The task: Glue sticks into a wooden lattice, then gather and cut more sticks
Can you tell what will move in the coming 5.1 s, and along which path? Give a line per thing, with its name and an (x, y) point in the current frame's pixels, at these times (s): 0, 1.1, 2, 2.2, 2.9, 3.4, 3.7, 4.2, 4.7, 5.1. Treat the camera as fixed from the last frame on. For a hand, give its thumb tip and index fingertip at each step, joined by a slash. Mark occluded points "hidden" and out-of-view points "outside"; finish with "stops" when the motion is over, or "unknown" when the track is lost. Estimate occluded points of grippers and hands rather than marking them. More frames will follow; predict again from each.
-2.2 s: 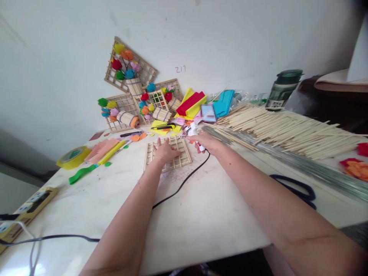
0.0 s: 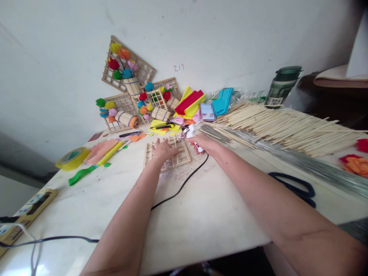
white hot glue gun: (190, 132) (191, 132) (193, 129) (196, 130) (197, 142) stops
left hand: (177, 152)/(174, 148) (177, 153)/(174, 149) (179, 153)/(174, 155) (177, 156)/(174, 156) (178, 163)/(174, 163) (179, 164)/(175, 161) (181, 164)/(175, 157) (177, 163)/(174, 158) stops
right hand: (186, 140)/(191, 144) (187, 140)/(192, 143) (186, 137)/(190, 142) (189, 138)/(193, 144) (193, 150)/(195, 155) (193, 151)/(196, 156) stops

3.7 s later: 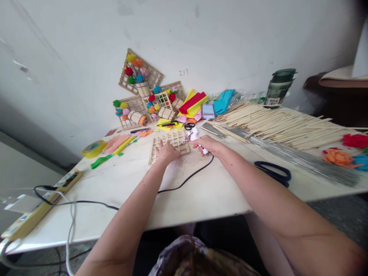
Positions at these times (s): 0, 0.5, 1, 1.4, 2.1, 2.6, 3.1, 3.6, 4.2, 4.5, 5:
right hand: (191, 142)/(194, 147) (190, 143)/(195, 147) (190, 143)/(196, 147) (190, 143)/(195, 147) (195, 140)/(202, 144) (195, 144)/(202, 147) stops

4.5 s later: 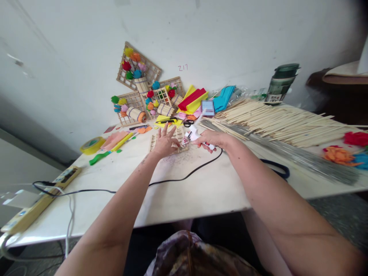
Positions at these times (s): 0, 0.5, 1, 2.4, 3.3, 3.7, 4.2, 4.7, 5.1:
white hot glue gun: (194, 135) (193, 135) (194, 135) (200, 127) (199, 127) (200, 121) (197, 124) stops
left hand: (177, 149)/(179, 148) (177, 149)/(179, 146) (178, 149)/(179, 146) (180, 148)/(182, 141) (181, 149)/(181, 138) (182, 148)/(180, 138) (182, 148)/(180, 138) (181, 147)/(179, 136) (181, 145)/(177, 137)
right hand: (192, 144)/(199, 146) (192, 145)/(201, 146) (193, 145)/(200, 146) (197, 136)/(204, 140) (197, 137)/(202, 141) (197, 129)/(198, 134) (192, 131)/(192, 135) stops

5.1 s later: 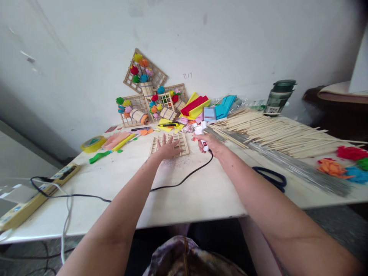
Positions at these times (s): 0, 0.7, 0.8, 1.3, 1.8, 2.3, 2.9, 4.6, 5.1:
white hot glue gun: (200, 129) (199, 129) (199, 129) (199, 129) (199, 130) (200, 130) (204, 129) (161, 115) (129, 136)
right hand: (194, 136)/(194, 140) (194, 136)/(195, 140) (194, 136)/(194, 140) (194, 137)/(194, 140) (194, 137)/(194, 141) (195, 136)/(194, 139) (198, 131)/(198, 136) (156, 114)/(156, 119) (166, 135)/(167, 132)

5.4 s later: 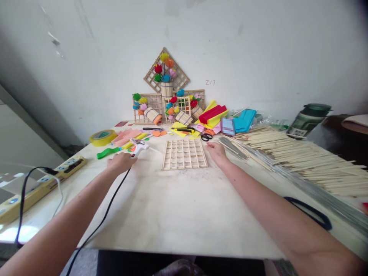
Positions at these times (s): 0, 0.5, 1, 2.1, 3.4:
plain wooden stick lattice: (185, 154) (185, 154) (185, 154) (188, 135) (181, 144)
left hand: (137, 158)/(132, 162) (148, 151)/(143, 151) unknown
right hand: (206, 146)/(206, 144) (204, 148)/(205, 149) (202, 151)/(204, 149) (210, 139)/(211, 138) (214, 131)/(211, 126)

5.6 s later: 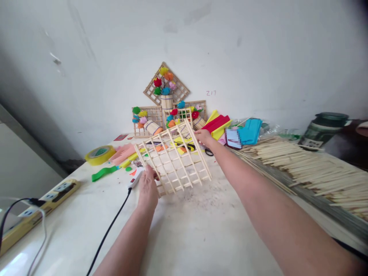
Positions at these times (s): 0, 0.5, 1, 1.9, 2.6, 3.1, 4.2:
plain wooden stick lattice: (172, 159) (185, 164) (189, 167) (189, 168) (190, 170) (191, 172) (188, 160)
left hand: (149, 165)/(159, 174) (161, 165)/(167, 175) (165, 165)/(169, 175) (163, 167)/(168, 177) (163, 169)/(169, 178) (164, 170)/(168, 179) (164, 161)/(168, 169)
right hand: (194, 137)/(193, 135) (214, 129)/(207, 130) (216, 135)/(213, 138) (221, 140)/(217, 138) (219, 135)/(218, 141) (220, 138)/(220, 142) (219, 170)/(214, 169)

